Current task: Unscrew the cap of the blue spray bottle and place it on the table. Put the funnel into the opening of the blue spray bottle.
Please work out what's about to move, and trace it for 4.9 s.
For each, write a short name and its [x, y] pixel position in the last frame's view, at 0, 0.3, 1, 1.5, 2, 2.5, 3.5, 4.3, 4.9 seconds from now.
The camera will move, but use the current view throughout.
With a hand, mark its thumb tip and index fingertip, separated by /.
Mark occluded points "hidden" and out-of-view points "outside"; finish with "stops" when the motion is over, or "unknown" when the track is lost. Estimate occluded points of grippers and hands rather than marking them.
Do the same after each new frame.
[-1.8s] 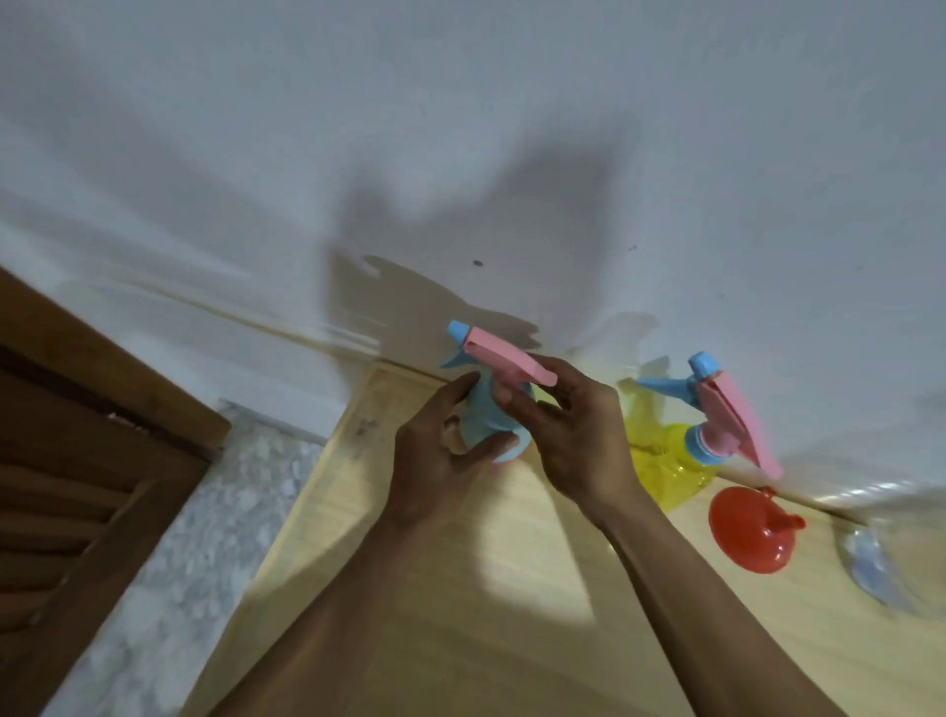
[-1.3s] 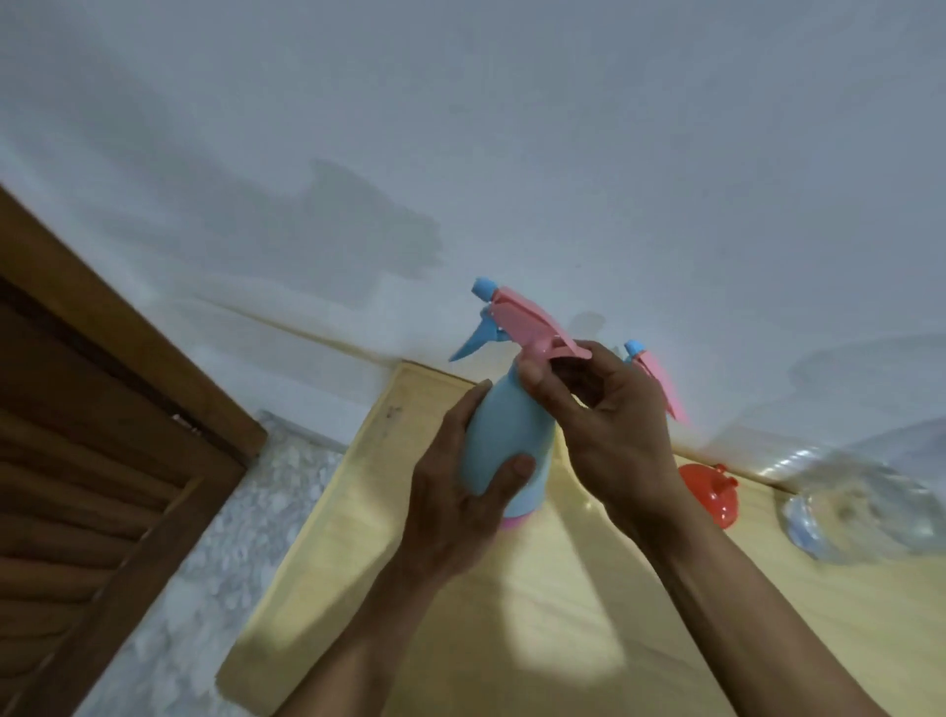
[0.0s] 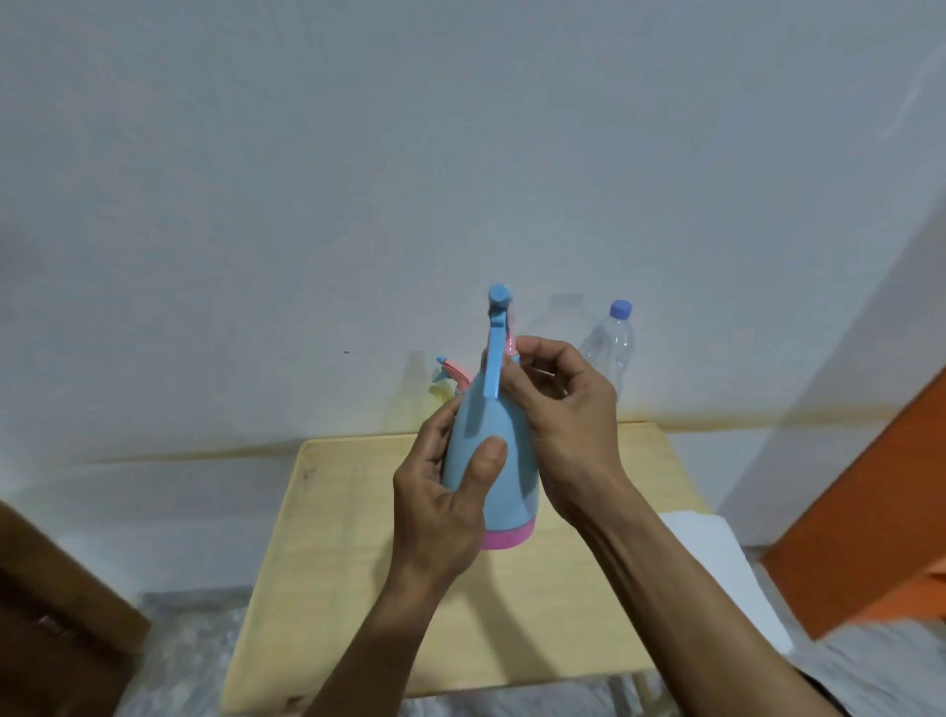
blue spray bottle body with pink base: [494, 458] [527, 435] [498, 420] [443, 436] [417, 479] [435, 499] [439, 510] stops
pink and blue spray nozzle with tube: [501, 322] [544, 296] [484, 296] [433, 311] [566, 287] [488, 463] [475, 482] stops
red funnel: [524, 441] [524, 441] [524, 441] [524, 441] [524, 441] [524, 441] [524, 441] [517, 426] [485, 415]
left hand: [496, 440]/[469, 395] [530, 417]/[495, 377] [501, 400]/[467, 367] [461, 432]/[418, 387] [439, 481]/[401, 450] [457, 503]/[424, 475] [458, 516]/[425, 490] stops
right hand: [498, 358]/[507, 351] [539, 338]/[524, 347] [483, 326]/[491, 320] [428, 346]/[443, 342] [547, 313]/[550, 321] [491, 473]/[500, 479] [495, 449]/[522, 447] [502, 430]/[534, 412] [474, 416]/[494, 396]

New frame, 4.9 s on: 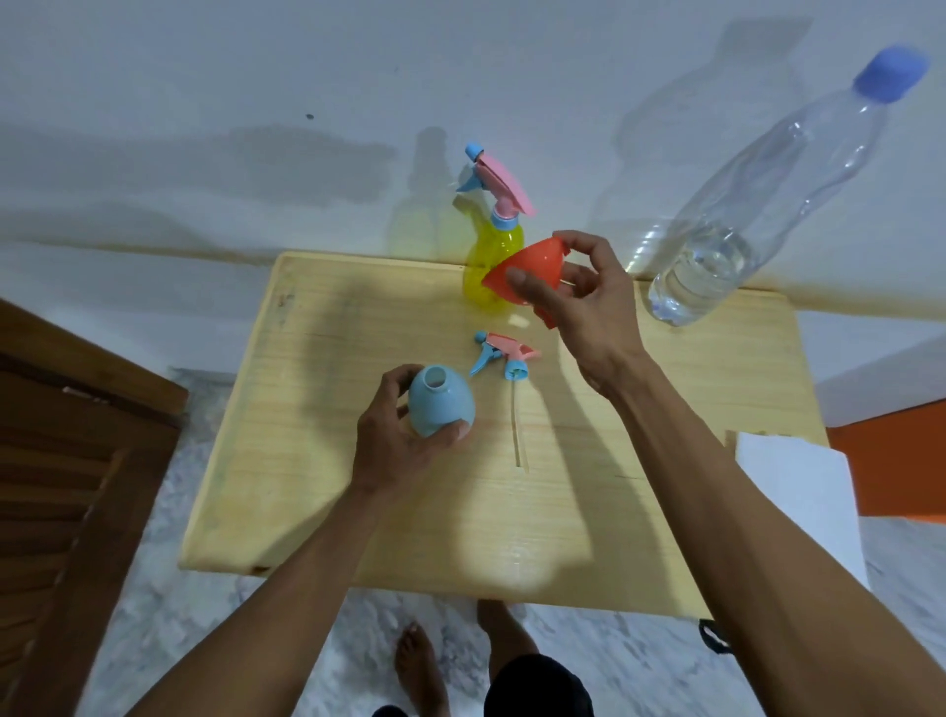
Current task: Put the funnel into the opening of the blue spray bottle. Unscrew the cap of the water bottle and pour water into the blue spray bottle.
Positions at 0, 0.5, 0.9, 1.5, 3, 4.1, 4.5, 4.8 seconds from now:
red funnel: [529, 276] [430, 332] [425, 357] [431, 362] stops
clear plastic water bottle: [761, 204] [761, 204] [761, 204] [761, 204] [760, 201] [691, 445] [695, 495] [668, 469]
blue water bottle cap: [890, 74] [890, 74] [890, 74] [890, 74] [885, 72] [895, 385] [887, 494] [922, 507]
left hand: [468, 426]/[426, 371] [460, 427]/[421, 369] [462, 425]/[421, 365] [464, 426]/[423, 369] [825, 219]/[749, 163] [762, 499]/[683, 403] [754, 556]/[692, 465] [754, 535]/[674, 449]
right hand: [510, 277]/[552, 239] [417, 365]/[463, 308] [419, 415]/[464, 328] [425, 431]/[481, 316] [877, 67]/[897, 38] [843, 400]/[875, 345] [828, 495]/[851, 442] [832, 499]/[865, 442]

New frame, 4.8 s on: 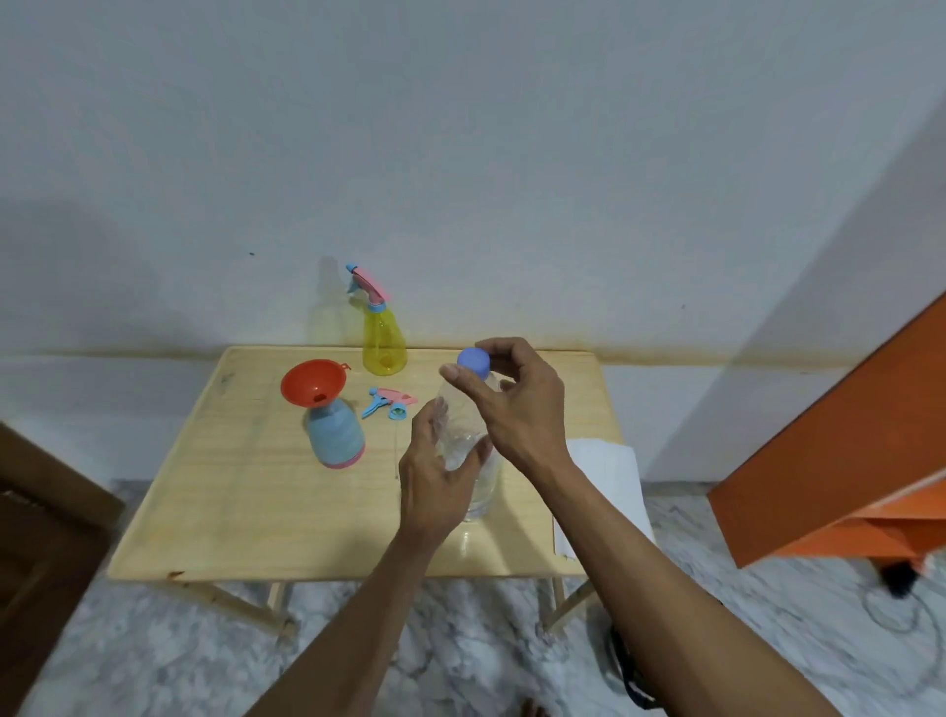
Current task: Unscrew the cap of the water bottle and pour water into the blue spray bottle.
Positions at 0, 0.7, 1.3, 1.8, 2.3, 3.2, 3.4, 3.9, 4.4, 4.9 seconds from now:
clear plastic water bottle: [466, 435] [468, 434] [474, 430] [472, 423] [473, 418] [476, 424] [474, 422] [456, 387] [413, 320] [418, 371]
blue water bottle cap: [473, 362] [473, 357] [477, 354] [536, 358] [526, 486] stops
left hand: [487, 443]/[441, 400] [490, 435]/[446, 404] [494, 433]/[450, 405] [491, 436]/[447, 403] [491, 434]/[443, 411] [499, 442]/[447, 406] [505, 449]/[435, 401] [334, 399]/[264, 372] [340, 398]/[289, 368] [337, 399]/[297, 366]
right hand: [447, 368]/[475, 353] [459, 370]/[462, 343] [454, 370]/[468, 343] [532, 371]/[532, 346] [525, 492]/[524, 480] [461, 468]/[488, 396] [447, 460]/[499, 376] [419, 392]/[491, 324] [383, 337]/[399, 239] [398, 386]/[359, 317]

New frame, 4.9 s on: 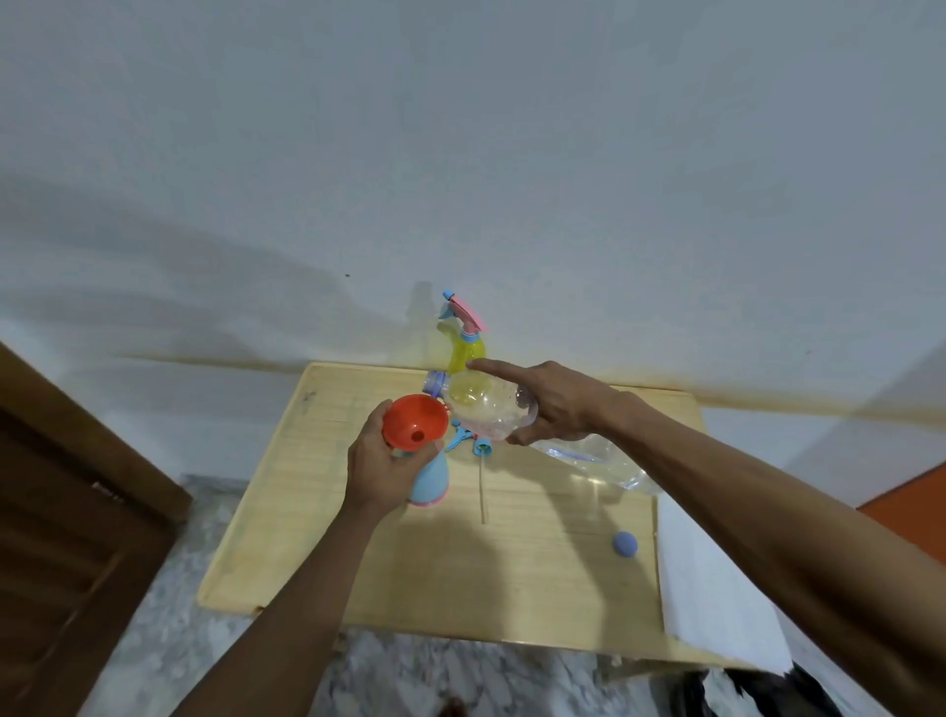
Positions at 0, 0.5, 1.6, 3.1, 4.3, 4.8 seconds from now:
red funnel: [415, 421] [414, 423] [414, 423] [413, 423] [414, 423] [441, 396]
clear plastic water bottle: [532, 421] [542, 425] [550, 420] [564, 420] [609, 448] [612, 446]
left hand: [441, 444]/[397, 403] [440, 445]/[401, 403] [442, 444]/[404, 404] [441, 442]/[393, 403] [447, 442]/[391, 402] [477, 420]/[415, 378]
right hand: [508, 436]/[471, 358] [515, 439]/[470, 367] [523, 436]/[471, 373] [534, 417]/[577, 334] [574, 458]/[654, 396] [575, 458]/[654, 394]

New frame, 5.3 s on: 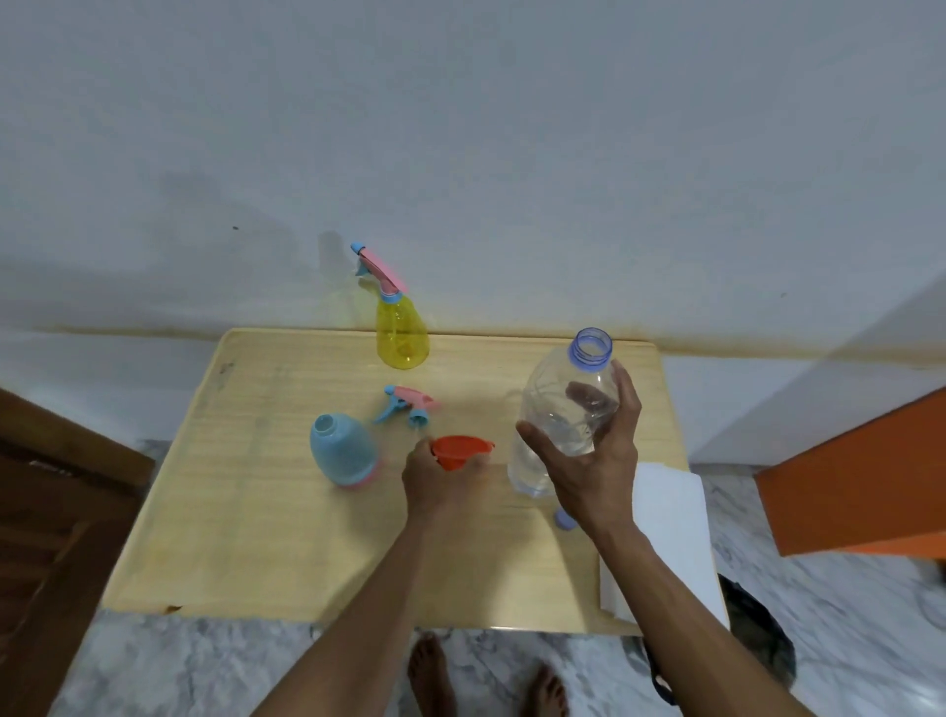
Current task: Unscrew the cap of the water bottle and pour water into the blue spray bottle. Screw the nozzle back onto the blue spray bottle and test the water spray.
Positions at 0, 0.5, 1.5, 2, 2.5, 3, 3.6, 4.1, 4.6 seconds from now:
blue spray bottle body with pink base: [344, 449] [344, 449] [346, 450] [338, 438] [302, 413] [264, 476] [212, 442] [241, 421] [245, 399]
pink and blue spray nozzle with tube: [411, 401] [411, 401] [412, 400] [417, 390] [449, 237] outside [246, 224] [271, 221] [241, 190]
left hand: [488, 446]/[440, 436] [493, 438]/[427, 429] [369, 464]/[317, 424] [354, 444]/[321, 408] [295, 409]/[279, 366] [225, 466]/[243, 406] [129, 423]/[191, 354] [157, 397]/[240, 339] [146, 360]/[236, 313]
right hand: [519, 434]/[609, 365] [516, 436]/[613, 363] [400, 401]/[429, 400] [403, 399]/[425, 388] [404, 266]/[416, 221] [260, 12]/outside [146, 301]/[132, 204] [174, 293]/[166, 192] [179, 279]/[221, 247]

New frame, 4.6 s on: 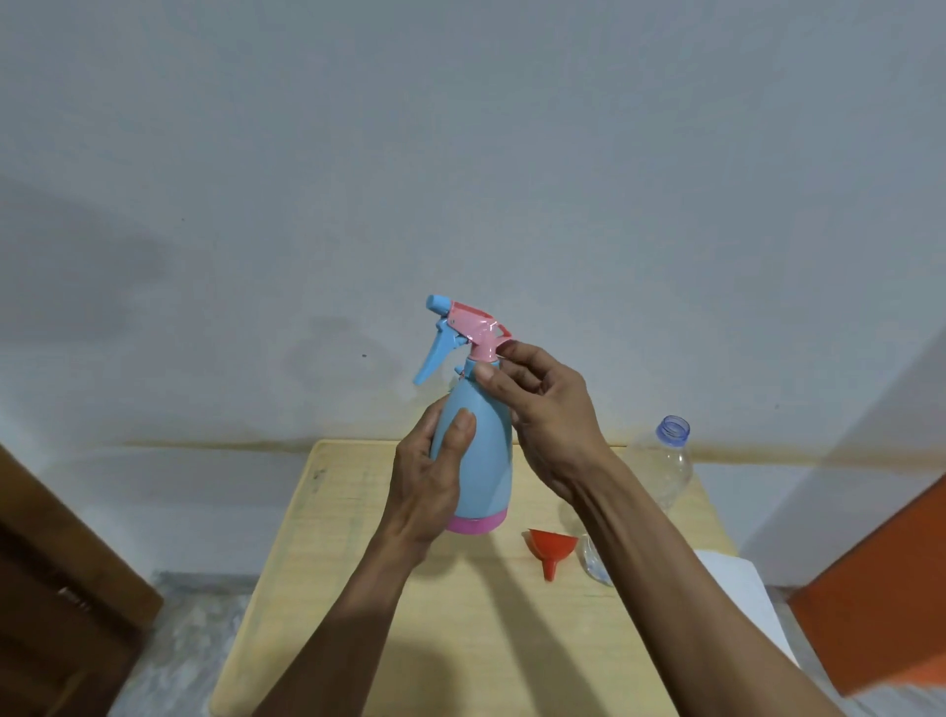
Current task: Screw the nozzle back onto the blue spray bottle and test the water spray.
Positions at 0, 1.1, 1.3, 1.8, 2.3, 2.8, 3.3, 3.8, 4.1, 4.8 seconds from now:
blue spray bottle body with pink base: [476, 451] [487, 437] [490, 434] [491, 435] [492, 439] [495, 449] [497, 448] [510, 468] [532, 515] outside
pink and blue spray nozzle with tube: [471, 325] [496, 308] [506, 305] [503, 310] [488, 314] [491, 317] [495, 320] [514, 340] [530, 384] [578, 581]
left hand: [468, 411]/[471, 395] [474, 395]/[480, 389] [475, 394]/[482, 387] [475, 391]/[485, 386] [480, 397]/[485, 386] [477, 402]/[494, 403] [477, 404]/[489, 403] [495, 428]/[500, 432] [502, 473]/[520, 478] [408, 662]/[399, 600]
right hand: [477, 369]/[482, 354] [501, 349]/[479, 353] [496, 352]/[477, 356] [501, 352]/[482, 350] [496, 354]/[490, 333] [499, 361]/[490, 334] [493, 353]/[485, 330] [509, 371]/[500, 357] [518, 399]/[509, 409] [537, 570]/[532, 559]

